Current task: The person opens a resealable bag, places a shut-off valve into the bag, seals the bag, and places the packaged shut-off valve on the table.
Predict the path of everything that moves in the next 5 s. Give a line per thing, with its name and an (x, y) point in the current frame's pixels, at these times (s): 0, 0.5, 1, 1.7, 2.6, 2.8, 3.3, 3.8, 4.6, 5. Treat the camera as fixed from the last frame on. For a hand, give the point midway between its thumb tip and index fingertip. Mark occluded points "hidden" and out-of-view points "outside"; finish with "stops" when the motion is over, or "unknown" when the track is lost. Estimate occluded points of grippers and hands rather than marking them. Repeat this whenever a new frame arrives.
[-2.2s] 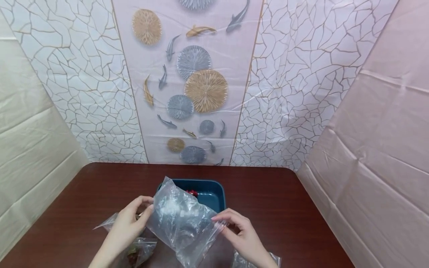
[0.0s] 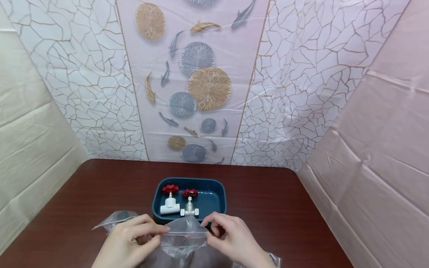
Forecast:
clear resealable bag: (184, 240) (181, 239) (170, 239) (177, 242) (180, 242) (180, 241) (182, 240) (181, 241) stops
left hand: (170, 232) (169, 225) (162, 222) (171, 225) stops
right hand: (210, 229) (204, 225) (209, 194) (190, 211) (190, 212) (191, 212) (189, 204) (193, 200) (193, 201) (193, 205)

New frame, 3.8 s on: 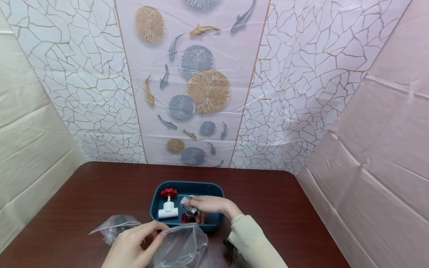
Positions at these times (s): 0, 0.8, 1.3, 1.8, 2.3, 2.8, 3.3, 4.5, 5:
clear resealable bag: (179, 246) (177, 248) (177, 249) (179, 249) (177, 252) (181, 248) (167, 261) (169, 253) (174, 260)
steel shut-off valve with red handwheel: (191, 211) (190, 209) (190, 211) (190, 211) (191, 198) (185, 203) (170, 239) (178, 251) (188, 253)
right hand: (192, 204) (192, 205) (192, 209) (192, 210) (193, 193) (190, 202) (178, 236) (184, 247) (189, 250)

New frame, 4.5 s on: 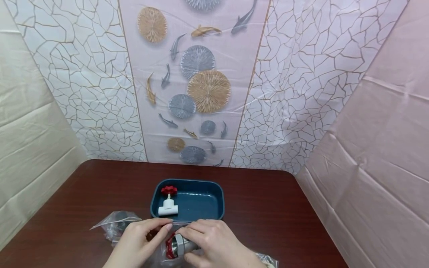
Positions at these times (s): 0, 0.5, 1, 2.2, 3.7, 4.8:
clear resealable bag: (169, 247) (174, 255) (176, 257) (185, 252) (182, 250) (185, 247)
steel shut-off valve with red handwheel: (178, 246) (188, 248) (188, 249) (186, 251) (182, 248) (187, 258)
left hand: (179, 223) (190, 234) (189, 241) (181, 260) (177, 240) (176, 224)
right hand: (184, 242) (189, 245) (189, 248) (200, 233) (199, 229) (206, 220)

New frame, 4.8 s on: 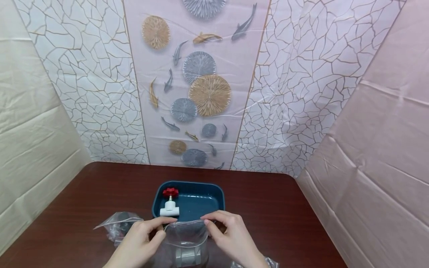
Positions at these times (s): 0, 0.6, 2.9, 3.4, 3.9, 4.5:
clear resealable bag: (186, 246) (187, 240) hidden hidden (185, 245) (187, 235)
steel shut-off valve with red handwheel: (188, 257) (188, 247) hidden hidden (184, 253) (185, 246)

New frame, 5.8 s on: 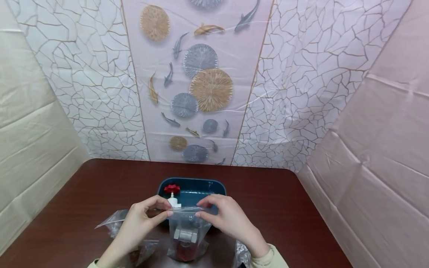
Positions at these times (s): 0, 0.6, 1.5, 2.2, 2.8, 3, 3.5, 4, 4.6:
clear resealable bag: (187, 234) (185, 235) (186, 240) (186, 244) (185, 242) (186, 241) (186, 239) stops
left hand: (177, 208) (177, 211) (179, 216) (177, 221) (173, 220) stops
right hand: (201, 210) (201, 212) (180, 216) (179, 218) (185, 219) (189, 218) (199, 216) (210, 213) (217, 217)

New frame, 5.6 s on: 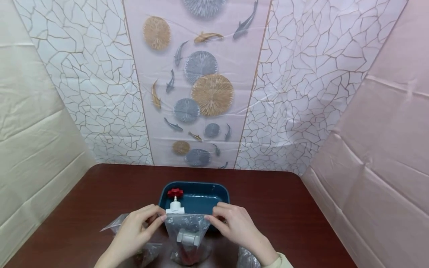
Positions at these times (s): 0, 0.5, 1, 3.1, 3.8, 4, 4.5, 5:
clear resealable bag: (188, 238) (189, 239) (190, 239) (177, 230) stops
steel shut-off valve with red handwheel: (188, 244) (189, 245) (189, 244) (177, 239) stops
crinkled clear resealable bag: (249, 259) (249, 259) (249, 259) (255, 262) (243, 250) stops
left hand: (171, 217) (176, 217) (182, 220) outside outside outside outside outside
right hand: (216, 221) (213, 218) (211, 218) outside (253, 254) (253, 256) outside outside

